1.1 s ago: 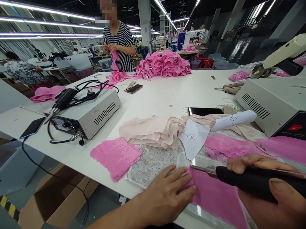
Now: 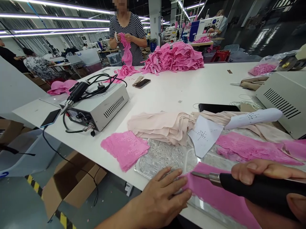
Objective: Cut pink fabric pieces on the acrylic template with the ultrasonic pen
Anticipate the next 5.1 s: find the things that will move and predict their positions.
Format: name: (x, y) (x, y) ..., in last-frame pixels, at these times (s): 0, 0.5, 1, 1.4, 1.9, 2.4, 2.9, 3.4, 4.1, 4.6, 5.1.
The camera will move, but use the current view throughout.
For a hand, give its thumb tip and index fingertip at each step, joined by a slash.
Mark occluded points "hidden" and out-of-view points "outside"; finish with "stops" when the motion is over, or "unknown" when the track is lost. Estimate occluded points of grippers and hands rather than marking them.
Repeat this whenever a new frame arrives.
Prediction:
black ultrasonic pen with metal tip: (256, 189) (251, 189) (257, 195) outside outside outside outside outside outside hidden hidden
left hand: (183, 205)/(190, 193) (182, 207)/(188, 194) (181, 206)/(188, 194) (222, 215)/(232, 206) (243, 199)/(253, 190) (244, 200)/(253, 190) (245, 200)/(253, 192) (246, 201)/(255, 191) outside/(269, 220) outside/(271, 222) outside/(272, 224)
right hand: (282, 186)/(264, 174) (281, 190)/(263, 179) (267, 192)/(255, 184) outside outside outside unknown

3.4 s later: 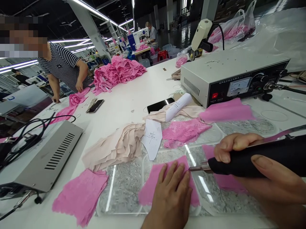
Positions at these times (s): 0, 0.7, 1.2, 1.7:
black ultrasonic pen with metal tip: (246, 162) (256, 167) (255, 172) (256, 174)
left hand: (186, 187)/(191, 173) (200, 211)/(199, 196) (203, 215)/(201, 196) (206, 219)/(202, 198)
right hand: (252, 152)/(237, 150) (266, 160)/(253, 154) (263, 164)/(247, 159) (261, 166)/(248, 163)

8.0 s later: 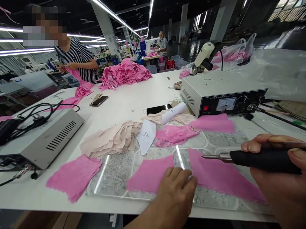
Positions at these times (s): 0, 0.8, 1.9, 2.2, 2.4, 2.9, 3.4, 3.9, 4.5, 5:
black ultrasonic pen with metal tip: (264, 159) (243, 139) (229, 140) (225, 140) (227, 141) (232, 141) (235, 141) (233, 141) (240, 143) (236, 148)
left hand: (189, 181)/(196, 179) (197, 169)/(200, 163) (198, 169)/(199, 163) (198, 170)/(199, 163) (198, 169)/(199, 163) (198, 170)/(200, 166) (199, 171)/(200, 166) (198, 173)/(200, 167) (205, 185)/(202, 177) (212, 199)/(203, 177)
right hand: (281, 156)/(273, 146) (242, 132)/(240, 129) unknown

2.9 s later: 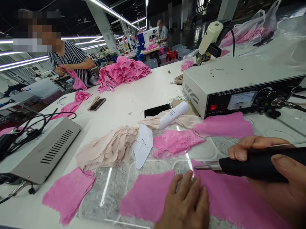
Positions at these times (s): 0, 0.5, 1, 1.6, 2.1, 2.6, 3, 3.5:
black ultrasonic pen with metal tip: (256, 165) (261, 168) (257, 168) (270, 173) (262, 178) (259, 179) (261, 182) (275, 190)
left hand: (205, 196)/(208, 190) (206, 198)/(207, 190) (205, 200)/(207, 190) (216, 221)/(211, 206) outside/(212, 206) outside/(210, 206) outside/(210, 205) outside
right hand: (267, 155)/(258, 149) (271, 158)/(260, 152) (267, 159)/(258, 155) (284, 161)/(271, 156) (276, 168)/(261, 161) (273, 171)/(257, 164) (269, 170)/(258, 167) (291, 179)/(268, 169)

